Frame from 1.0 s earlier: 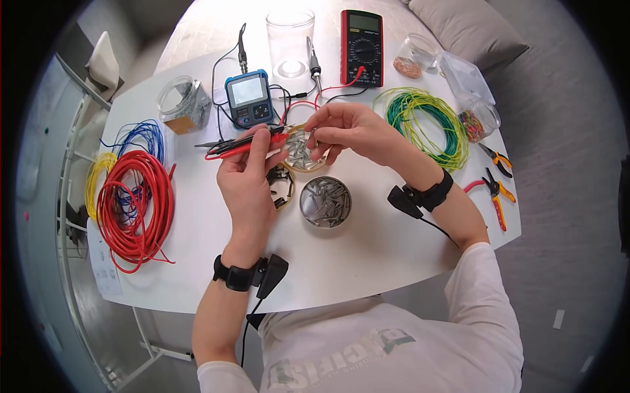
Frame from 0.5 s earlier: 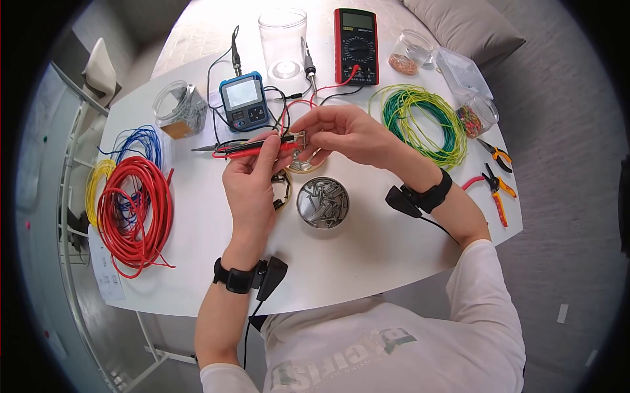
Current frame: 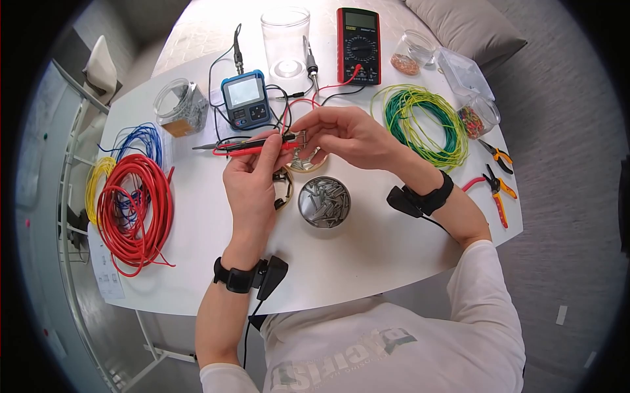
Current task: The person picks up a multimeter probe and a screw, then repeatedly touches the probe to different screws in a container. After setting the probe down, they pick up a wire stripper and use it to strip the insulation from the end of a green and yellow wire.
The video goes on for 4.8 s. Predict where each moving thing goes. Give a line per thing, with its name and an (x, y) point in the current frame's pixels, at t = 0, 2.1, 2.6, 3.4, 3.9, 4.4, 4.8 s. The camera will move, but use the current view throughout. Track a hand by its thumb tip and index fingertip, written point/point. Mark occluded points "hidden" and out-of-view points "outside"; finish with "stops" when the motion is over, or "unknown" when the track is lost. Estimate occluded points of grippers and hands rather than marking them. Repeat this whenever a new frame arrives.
red and black multimeter probes: (255, 146) hidden (240, 146) (258, 146) (258, 146) (257, 146) (250, 145)
small silver screw: hidden hidden (287, 193) (307, 140) (306, 140) (305, 140) hidden
right hand: (320, 140)/(294, 132) (318, 219)/(316, 211) (316, 193)/(304, 189) (319, 139)/(296, 133) (322, 141)/(297, 134) (321, 140)/(297, 134) (323, 140)/(311, 132)

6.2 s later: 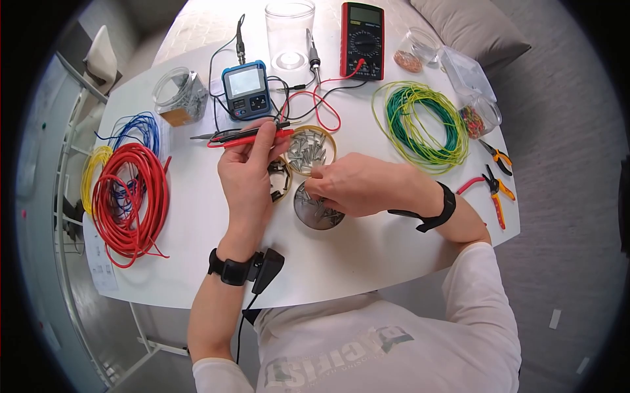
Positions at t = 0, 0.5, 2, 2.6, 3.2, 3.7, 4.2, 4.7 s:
small silver screw: hidden hidden (286, 185) (306, 128) (305, 127) (303, 123) hidden hidden
right hand: (330, 202)/(326, 191) (327, 203)/(329, 187) (321, 179)/(299, 177) (316, 132)/(295, 120) (318, 131)/(294, 120) (319, 127)/(298, 112) (328, 192)/(333, 184) (327, 197)/(330, 189)

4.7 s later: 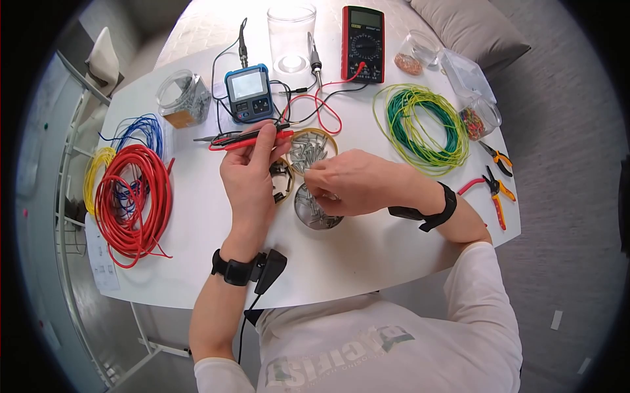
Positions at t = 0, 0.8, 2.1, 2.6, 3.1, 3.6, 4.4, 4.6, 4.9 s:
right hand: (329, 198)/(332, 190) (329, 139)/(299, 129) (330, 188)/(331, 181) (330, 208)/(334, 198) (322, 152)/(308, 150) (317, 123)/(303, 131) (320, 121)/(303, 121) (321, 120)/(306, 117) (320, 129)/(313, 126)

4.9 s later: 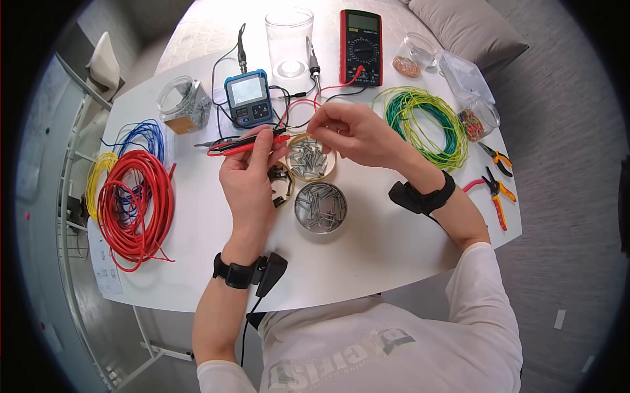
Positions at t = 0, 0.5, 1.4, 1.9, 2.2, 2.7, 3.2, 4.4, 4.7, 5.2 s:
red and black multimeter probes: (249, 143) (249, 144) (247, 143) (262, 145) (260, 144) (257, 144) (249, 144) (255, 144) stops
left hand: (266, 132)/(271, 128) (264, 132)/(269, 128) (262, 133)/(267, 127) (281, 136)/(287, 131) (279, 136)/(283, 132) (277, 135)/(280, 131) (266, 133)/(271, 128) (271, 134)/(276, 130) (279, 136)/(283, 131) (278, 136)/(282, 129)
right hand: (319, 134)/(312, 131) (327, 213)/(330, 197) (321, 145)/(306, 145) (313, 128)/(298, 130) (313, 127)/(297, 130) (312, 126)/(296, 129) (315, 132)/(306, 129) (316, 138)/(307, 137) (318, 139)/(302, 134) (321, 138)/(301, 135)

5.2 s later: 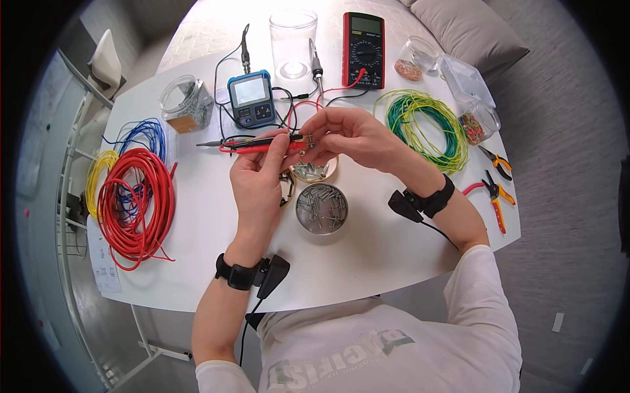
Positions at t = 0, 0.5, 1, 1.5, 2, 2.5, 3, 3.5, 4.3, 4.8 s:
left hand: (281, 137)/(285, 130) (270, 134)/(275, 129) (272, 134)/(276, 129) (272, 134)/(277, 129) (273, 135)/(279, 130) (280, 137)/(284, 129) (278, 135)/(282, 129) (268, 134)/(272, 128) (267, 133)/(271, 128) (277, 135)/(282, 130)
right hand: (324, 139)/(304, 136) (323, 139)/(309, 132) (331, 216)/(339, 205) (328, 206)/(319, 198) (322, 148)/(303, 140) (324, 144)/(301, 133) (323, 141)/(302, 129) (323, 206)/(322, 204) (324, 190)/(325, 184) (322, 138)/(305, 135)

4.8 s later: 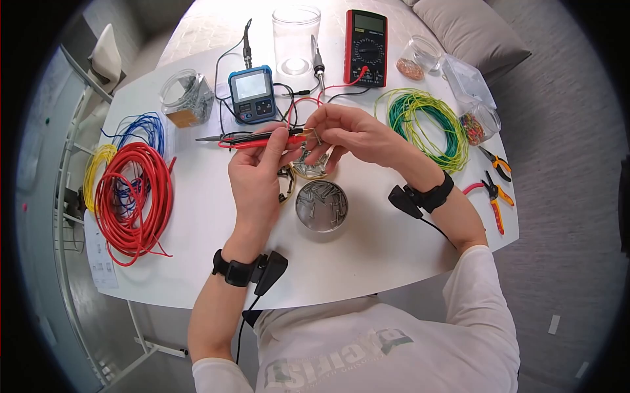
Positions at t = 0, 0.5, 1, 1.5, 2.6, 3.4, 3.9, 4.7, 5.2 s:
red and black multimeter probes: (262, 139) (262, 139) (262, 139) (248, 140) (248, 139) (264, 139) (263, 138) (254, 139) (256, 139)
left hand: (279, 130)/(283, 125) (281, 132)/(286, 126) (280, 132)/(284, 127) (266, 127)/(270, 122) (264, 127)/(268, 121) (283, 132)/(287, 127) (282, 131)/(286, 128) (272, 129)/(277, 125) (274, 130)/(279, 125)
right hand: (324, 134)/(307, 131) (326, 144)/(301, 129) (331, 144)/(304, 129) (327, 142)/(313, 137) (325, 172)/(305, 170) (330, 135)/(303, 127) (331, 134)/(302, 124) (324, 199)/(316, 192) (319, 205)/(317, 196)

